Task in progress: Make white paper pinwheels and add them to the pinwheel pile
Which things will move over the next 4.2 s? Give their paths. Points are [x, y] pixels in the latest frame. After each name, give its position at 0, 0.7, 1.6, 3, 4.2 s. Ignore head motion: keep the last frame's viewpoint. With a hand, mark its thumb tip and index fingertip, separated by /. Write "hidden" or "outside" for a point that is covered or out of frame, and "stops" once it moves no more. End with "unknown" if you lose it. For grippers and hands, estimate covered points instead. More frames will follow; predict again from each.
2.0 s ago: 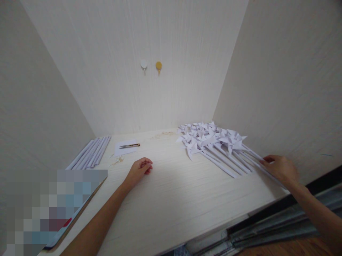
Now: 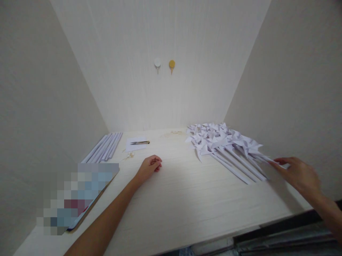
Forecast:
small metal thread snips: [141, 143] [141, 143] [144, 143] [162, 142] [162, 142]
left hand: [161, 162]/[161, 163] [158, 164]/[160, 160] [145, 143]/[144, 144] [151, 148]/[148, 143] [144, 149]/[141, 147]
right hand: [268, 161]/[274, 163] [167, 167]/[161, 165] stops

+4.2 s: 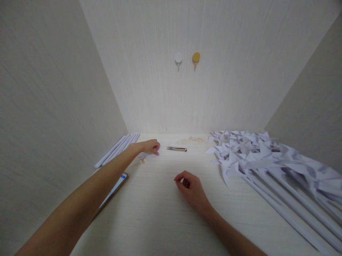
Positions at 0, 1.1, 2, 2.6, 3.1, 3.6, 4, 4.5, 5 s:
white paper square: [151, 151] [151, 151] [151, 151] [151, 149] [150, 133] [168, 177] [168, 185] [168, 191] [167, 189]
left hand: [158, 155]/[155, 152] [156, 151]/[160, 150] [157, 153]/[161, 153] [156, 151]/[160, 149] [147, 128]/[149, 127] [161, 161]/[160, 167] [164, 165]/[163, 172] [165, 167]/[164, 170] [163, 163]/[163, 170]
right hand: [180, 183]/[175, 183] [180, 184]/[175, 183] [179, 184]/[175, 183] [179, 184]/[175, 183] [179, 186]/[174, 184] [181, 180]/[181, 168] [181, 186]/[176, 178] [181, 188]/[176, 185] [179, 188]/[175, 187]

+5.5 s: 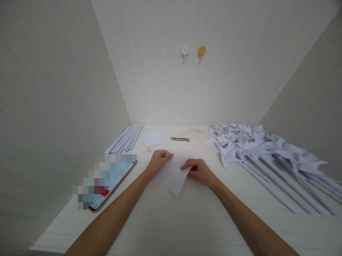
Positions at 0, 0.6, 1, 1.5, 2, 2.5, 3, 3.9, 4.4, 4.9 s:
white paper square: [174, 175] [179, 152] [183, 153] [182, 147] [183, 148] [183, 147] [189, 147] [192, 148] stops
left hand: [174, 155]/[172, 158] [163, 144]/[167, 140] [171, 156]/[172, 151] [171, 150]/[172, 153] [173, 151]/[171, 154] [173, 150]/[171, 153] [182, 155]/[180, 157] [188, 163]/[185, 167] [188, 162]/[184, 170] [188, 162]/[183, 170]
right hand: [184, 172]/[181, 171] [190, 161]/[188, 155] [191, 155]/[190, 156] [194, 152]/[193, 156] [195, 151]/[196, 157] [195, 150]/[195, 155] [190, 152]/[192, 149] [190, 152]/[190, 153] stops

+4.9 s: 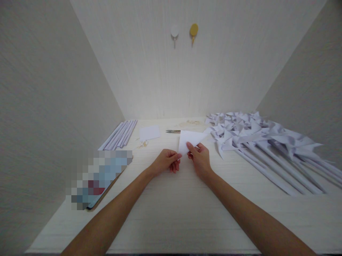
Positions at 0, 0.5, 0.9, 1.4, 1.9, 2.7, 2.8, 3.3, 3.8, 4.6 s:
white paper square: [189, 139] [189, 139] [189, 139] [189, 139] [189, 139] [188, 139] [189, 139] [189, 140] [181, 143] [178, 145]
left hand: [184, 154]/[179, 163] [184, 155]/[180, 163] [184, 155]/[179, 162] [184, 155]/[178, 162] [182, 150]/[180, 161] [183, 155]/[182, 160] [183, 155]/[182, 160] [179, 150]/[178, 152] [166, 147]/[168, 139] [167, 143]/[167, 137]
right hand: [187, 143]/[188, 145] [187, 142]/[188, 144] [187, 142]/[188, 144] [188, 142]/[189, 144] [188, 143]/[189, 144] [187, 143]/[187, 145] [190, 141]/[190, 144] [196, 139]/[200, 138] [187, 145]/[190, 135] [190, 142]/[191, 141]

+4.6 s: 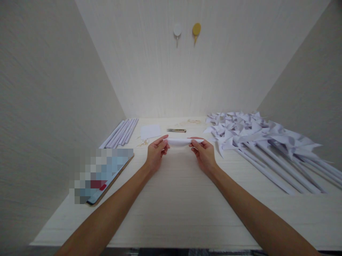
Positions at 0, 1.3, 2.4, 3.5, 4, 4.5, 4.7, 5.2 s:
left hand: [168, 141]/[168, 135] [166, 138]/[171, 138] [167, 139]/[171, 138] [168, 139]/[172, 139] [168, 140]/[172, 139] [168, 140]/[172, 139] [168, 140]/[171, 139] [169, 140]/[173, 140]
right hand: [191, 141]/[192, 139] [191, 141]/[190, 141] [199, 137]/[196, 136] [199, 137]/[198, 137] stops

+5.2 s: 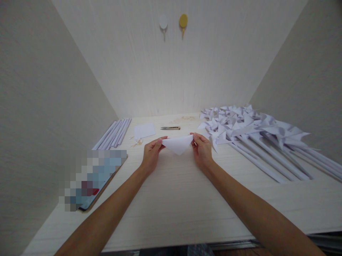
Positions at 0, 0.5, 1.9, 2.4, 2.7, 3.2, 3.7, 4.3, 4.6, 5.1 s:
right hand: [193, 134]/[192, 135] [191, 135]/[188, 135] [190, 133]/[185, 137] [190, 132]/[181, 135] [192, 131]/[181, 135] [189, 132]/[179, 135] [189, 133]/[177, 136] [188, 133]/[179, 137] stops

